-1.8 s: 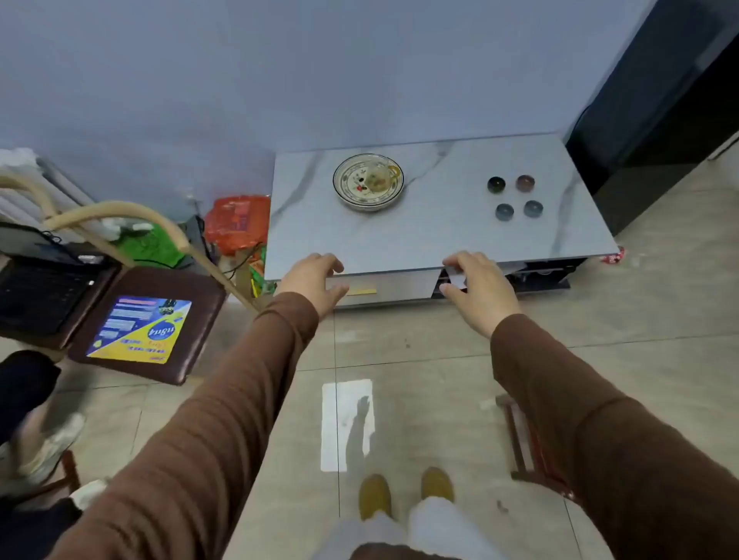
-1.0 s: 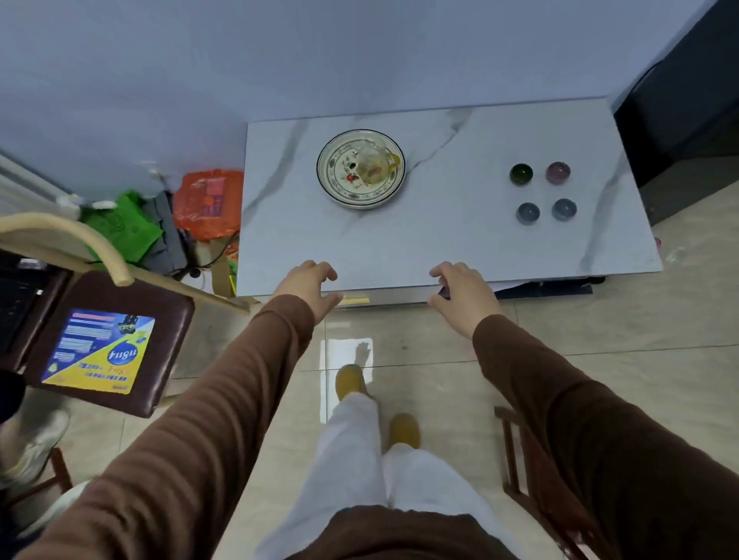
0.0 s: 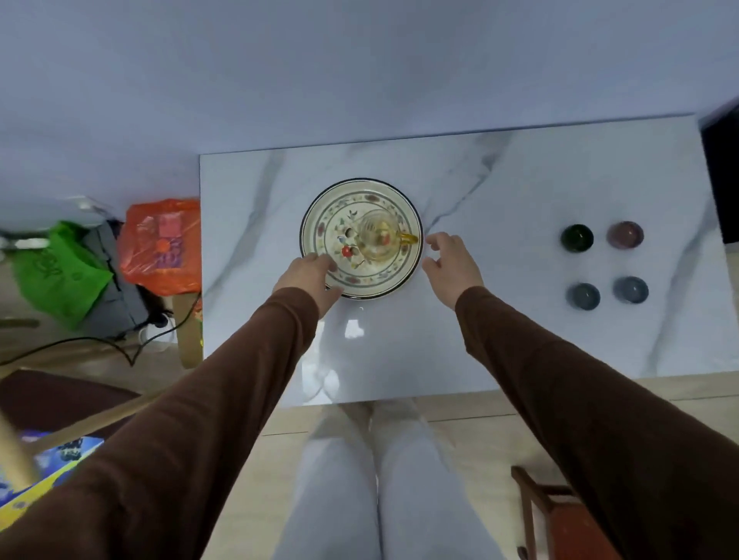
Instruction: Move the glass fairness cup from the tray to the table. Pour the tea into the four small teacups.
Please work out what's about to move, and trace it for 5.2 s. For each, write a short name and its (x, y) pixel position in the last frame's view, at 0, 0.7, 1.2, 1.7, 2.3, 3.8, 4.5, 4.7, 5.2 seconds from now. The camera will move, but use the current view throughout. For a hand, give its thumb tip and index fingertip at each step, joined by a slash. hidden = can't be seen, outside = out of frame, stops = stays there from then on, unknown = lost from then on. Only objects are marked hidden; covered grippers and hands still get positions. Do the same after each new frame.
glass fairness cup with yellow handle: (379, 234) (378, 236) (451, 271) (620, 330) (680, 284) (656, 210) (635, 211) (628, 215) (622, 221)
left hand: (339, 287)/(332, 269) (350, 260)/(345, 248) (410, 279)/(406, 259) (566, 348)/(553, 322) (623, 303)/(607, 280) (591, 258)/(572, 224) (587, 253)/(576, 219) (581, 255)/(569, 223) (582, 252)/(571, 229)
right hand: (425, 257)/(427, 243) (403, 236)/(405, 245) (487, 276)/(481, 291) (674, 346)/(662, 359) (735, 292)/(725, 307) (700, 201)/(693, 204) (670, 202)/(667, 200) (658, 209)/(654, 206) (648, 215)/(651, 213)

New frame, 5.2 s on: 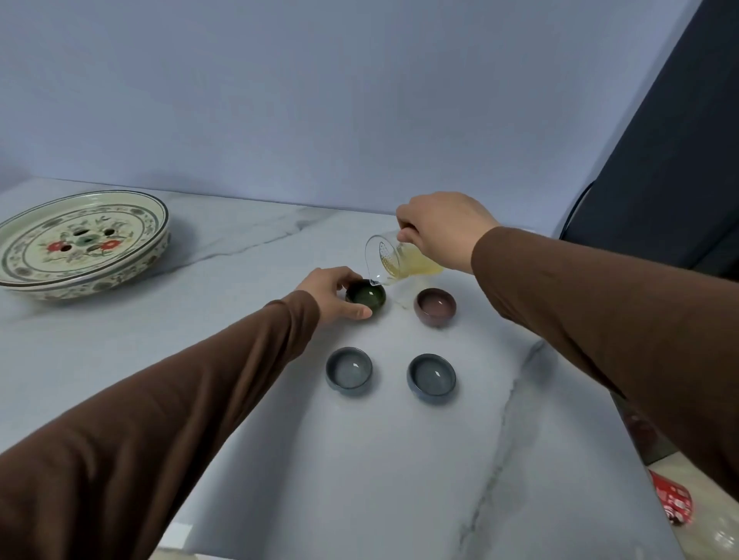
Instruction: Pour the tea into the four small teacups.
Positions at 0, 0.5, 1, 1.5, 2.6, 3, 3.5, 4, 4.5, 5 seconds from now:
glass fairness cup with yellow handle: (400, 257) (392, 251) (392, 248) (390, 249) (414, 314) (381, 336) (372, 333) (369, 327) (368, 328) (389, 325)
left hand: (369, 312)/(362, 285) (371, 311)/(363, 282) (371, 312)/(361, 284) (371, 312)/(362, 282) (354, 388)/(346, 337) (349, 390)/(344, 345) stops
right hand: (400, 224)/(413, 230) (390, 216)/(402, 221) (395, 212)/(403, 214) (392, 214)/(399, 215) (427, 276)/(436, 289) (384, 295)/(397, 298) (370, 294)/(381, 289) (369, 286)/(382, 283) (365, 288)/(380, 281) (393, 286)/(407, 287)

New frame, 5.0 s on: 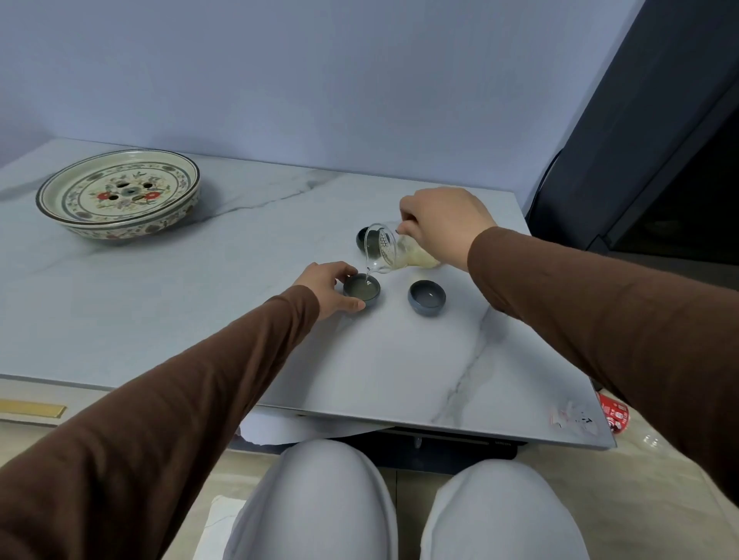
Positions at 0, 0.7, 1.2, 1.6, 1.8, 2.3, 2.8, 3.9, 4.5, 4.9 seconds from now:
glass fairness cup with yellow handle: (397, 247) (486, 221) (470, 219) (455, 212) (452, 210) (452, 209) (453, 206) (481, 261) (457, 262) (456, 261)
left hand: (363, 304)/(356, 274) (425, 256)/(416, 220) (436, 259)/(427, 235) (435, 259)/(428, 237) (435, 259)/(428, 235) (436, 259)/(429, 233) (436, 258)/(428, 234) (429, 303)/(416, 272) (430, 309)/(420, 279) (430, 309)/(419, 278)
right hand: (401, 216)/(411, 219) (507, 192)/(508, 207) (479, 190)/(488, 197) (461, 188)/(466, 192) (457, 186)/(462, 188) (458, 184)/(463, 181) (460, 179)/(464, 176) (488, 227)/(497, 236) (465, 241)/(464, 242) (465, 237)/(466, 238)

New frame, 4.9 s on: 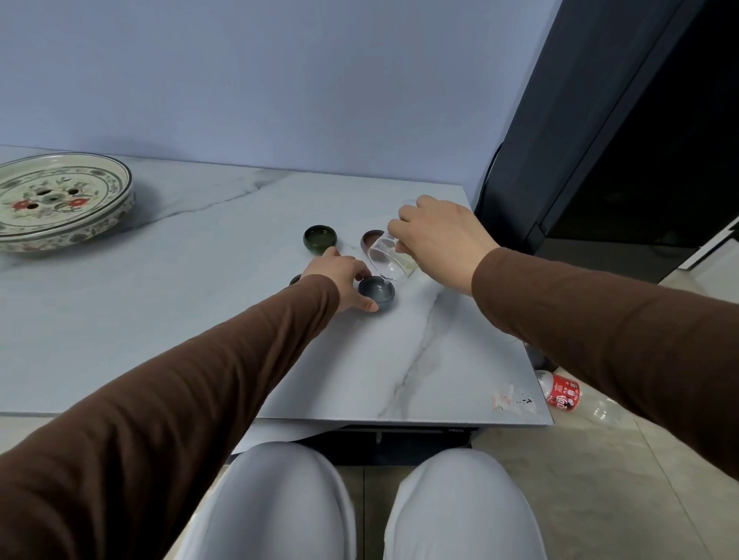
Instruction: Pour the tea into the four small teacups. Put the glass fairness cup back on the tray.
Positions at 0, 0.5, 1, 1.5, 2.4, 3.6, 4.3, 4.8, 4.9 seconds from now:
glass fairness cup with yellow handle: (393, 255) (387, 250) (385, 247) (410, 264) (377, 225) (125, 36) outside outside outside
left hand: (377, 304)/(367, 275) (379, 305)/(367, 274) (380, 306)/(368, 276) (377, 305)/(366, 275) (324, 256)/(320, 237) (48, 102)/(58, 114) outside outside outside
right hand: (399, 231)/(402, 232) (401, 234)/(396, 237) (407, 239)/(400, 247) (416, 242)/(429, 247) (408, 193)/(407, 214) (173, 2)/(188, 53) outside outside outside

